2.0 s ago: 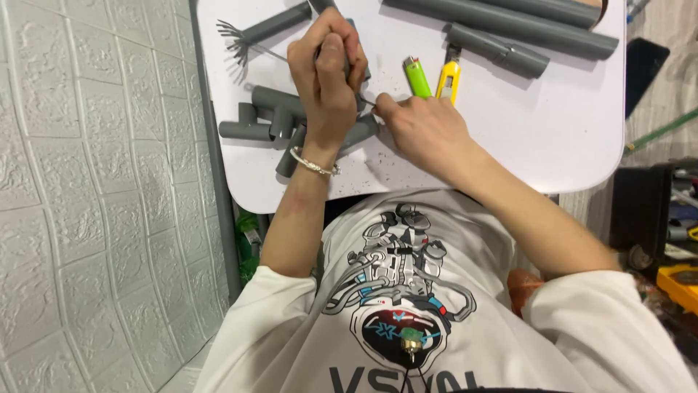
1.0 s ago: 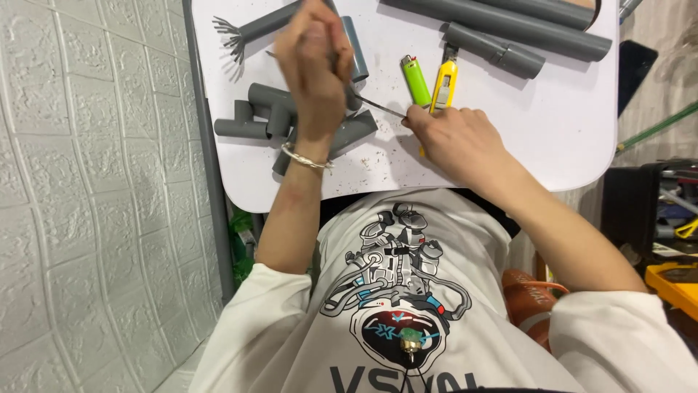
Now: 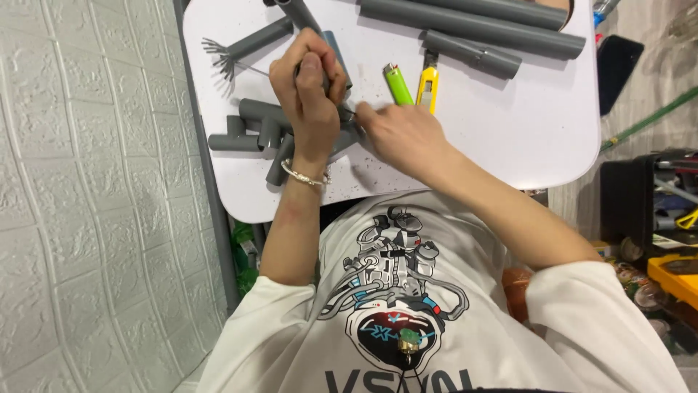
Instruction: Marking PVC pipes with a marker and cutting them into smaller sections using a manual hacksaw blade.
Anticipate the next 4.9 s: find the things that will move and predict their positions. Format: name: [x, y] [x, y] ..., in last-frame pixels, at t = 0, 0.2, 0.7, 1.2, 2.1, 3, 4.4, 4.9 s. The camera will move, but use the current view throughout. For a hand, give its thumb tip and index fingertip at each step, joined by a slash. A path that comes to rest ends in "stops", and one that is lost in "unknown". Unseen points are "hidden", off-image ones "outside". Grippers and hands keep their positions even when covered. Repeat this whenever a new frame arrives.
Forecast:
gray slotted PVC pipe: [333, 96] [337, 94] [339, 90] [339, 99] [330, 93] [382, 174] [416, 206] [403, 173]
metal hacksaw blade: [351, 111] [360, 115] [360, 113] [350, 111] [349, 108] [362, 172] [431, 209] [379, 166]
left hand: [312, 46]/[333, 75] [307, 44]/[328, 72] [316, 47]/[333, 74] [314, 50]/[333, 75] [305, 52]/[323, 80] [376, 222]/[384, 219] [397, 277]/[395, 215] [377, 238]/[380, 193]
right hand: [369, 123]/[379, 120] [386, 134]/[397, 130] [386, 141]/[401, 135] [363, 130]/[382, 124] [400, 125]/[399, 128] [448, 174]/[450, 128] [479, 141]/[483, 136] [468, 163]/[482, 112]

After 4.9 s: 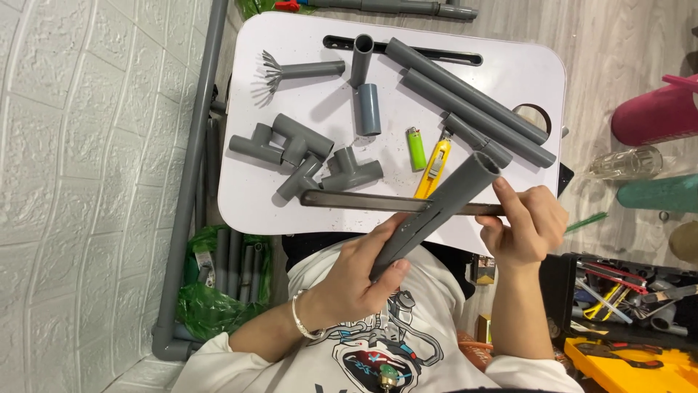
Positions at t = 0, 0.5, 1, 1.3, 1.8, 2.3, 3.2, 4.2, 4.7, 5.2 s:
gray slotted PVC pipe: [436, 214] [417, 211] [421, 170] [436, 189] [410, 172] [373, 138] [395, 181] [443, 125] [417, 128] [425, 115]
metal hacksaw blade: [406, 204] [389, 202] [405, 135] [398, 137] [392, 133] [398, 134] [425, 180] [454, 135] [437, 142] [435, 157]
left hand: [403, 265]/[408, 227] [393, 259]/[401, 218] [401, 224]/[393, 176] [410, 225]/[412, 187] [384, 215]/[382, 178] [356, 187]/[351, 149] [350, 209]/[344, 188] [348, 117]/[348, 79] [347, 125]/[348, 96] [481, 84]/[450, 122]
right hand: [486, 219]/[501, 183] [478, 228]/[496, 191] [474, 188]/[488, 166] [459, 183]/[470, 163] [448, 184]/[458, 166] [448, 186]/[454, 177] [460, 209]/[465, 194] [512, 190]/[526, 199] [485, 188]/[506, 195] [480, 195]/[482, 204]

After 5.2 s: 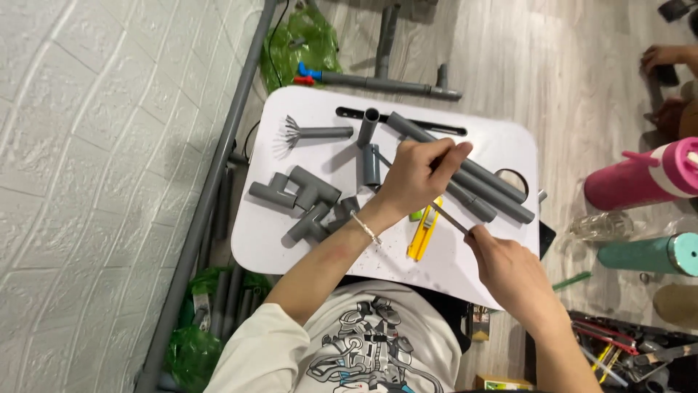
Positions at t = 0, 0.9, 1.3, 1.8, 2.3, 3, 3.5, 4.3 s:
gray slotted PVC pipe: [428, 169] [423, 165] [414, 156] [440, 158] [451, 221] [432, 215] [442, 234] [389, 176]
metal hacksaw blade: [434, 206] [429, 198] [420, 197] [439, 171] [431, 185] [418, 180] [417, 180] [403, 215]
left hand: [471, 149]/[448, 176] [449, 134]/[437, 168] [445, 132]/[435, 157] [416, 176]/[411, 153] [413, 237]/[405, 213] [402, 234]/[393, 214] [402, 242]/[393, 223] [364, 213]/[350, 195]
right hand: [474, 241]/[476, 249] [466, 229]/[473, 243] [455, 229]/[471, 236] [471, 233]/[469, 251] [451, 253]/[444, 277] [441, 252]/[430, 277] [441, 253]/[429, 279] [427, 269]/[421, 295]

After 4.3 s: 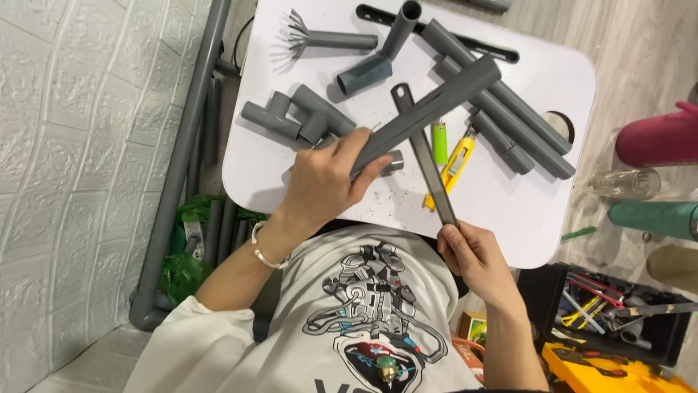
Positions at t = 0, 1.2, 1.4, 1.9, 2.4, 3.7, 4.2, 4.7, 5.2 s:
gray slotted PVC pipe: [423, 114] [432, 143] [439, 156] [448, 153] [438, 140] [447, 176] [427, 146] [450, 199] [403, 161]
metal hacksaw blade: [426, 162] [425, 155] [429, 152] [431, 145] [425, 142] [433, 172] [420, 166] [418, 159] [363, 160]
left hand: [386, 159]/[369, 134] [400, 193]/[391, 168] [402, 194]/[390, 166] [410, 191]/[396, 165] [392, 167]/[384, 157] [391, 202]/[386, 185] [380, 183]/[372, 176] [410, 205]/[410, 179] [397, 211]/[404, 186]
right hand: [447, 227]/[435, 254] [455, 226]/[444, 254] [455, 223]/[446, 252] [457, 220]/[444, 248] [451, 223]/[437, 250] [452, 238]/[438, 261] [450, 234]/[440, 260] [455, 219]/[446, 243] [428, 202]/[435, 178]

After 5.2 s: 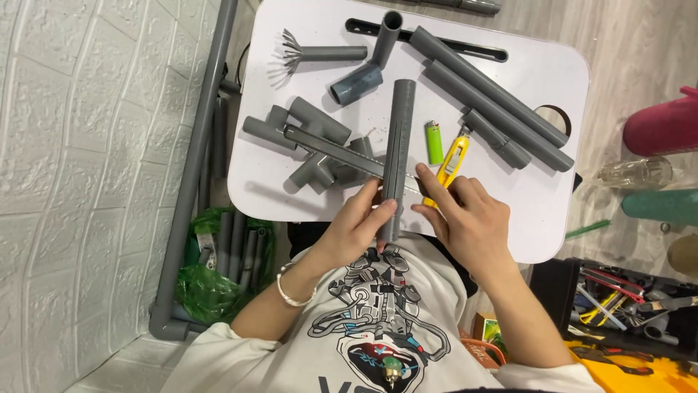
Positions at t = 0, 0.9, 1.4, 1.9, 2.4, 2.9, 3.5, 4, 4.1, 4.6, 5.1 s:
gray slotted PVC pipe: [396, 159] [400, 137] [411, 150] [378, 156] [395, 152] [477, 175] [414, 139] [428, 147] [429, 149] [437, 145] [421, 149]
metal hacksaw blade: [356, 159] [362, 158] [349, 161] [375, 173] [368, 169] [438, 221] [368, 163] [396, 151] [400, 150] [411, 147] [418, 163]
left hand: [393, 208]/[400, 183] [388, 186]/[387, 208] [388, 189]/[395, 212] [368, 193]/[384, 204] [385, 194]/[392, 203] [447, 239]/[437, 203] [391, 188]/[385, 213] [415, 180]/[408, 199] [419, 179]/[417, 193] [429, 178]/[415, 199] [414, 180]/[407, 201]
right hand: [421, 196]/[426, 172] [428, 186]/[427, 163] [412, 188]/[421, 163] [422, 202]/[441, 174] [427, 198]/[445, 177] [466, 209]/[458, 197] [438, 193]/[448, 170] [451, 184]/[468, 168] [455, 183]/[472, 167] [464, 182]/[485, 164] [650, 161]/[651, 156]

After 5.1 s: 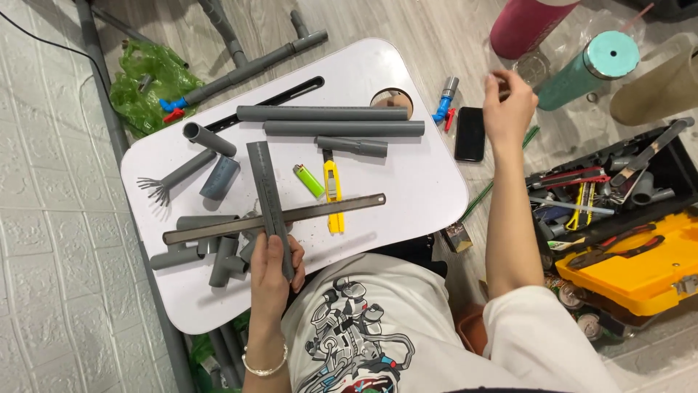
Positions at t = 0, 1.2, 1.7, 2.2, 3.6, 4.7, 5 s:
gray slotted PVC pipe: [269, 207] [257, 220] [241, 223] [237, 227] stops
metal hacksaw blade: [275, 218] [263, 230] [250, 235] stops
black smartphone: [470, 133] [520, 79] [446, 110] [406, 139] [419, 143] stops
left hand: [276, 236]/[290, 252] [263, 247]/[278, 266] [249, 250]/[266, 267] [239, 251]/[262, 265] stops
right hand: [485, 83]/[486, 77] [517, 84]/[513, 80] [438, 144]/[463, 93] [400, 179]/[418, 131] [459, 144]/[394, 133] [453, 147]/[404, 134] [453, 145]/[405, 133]

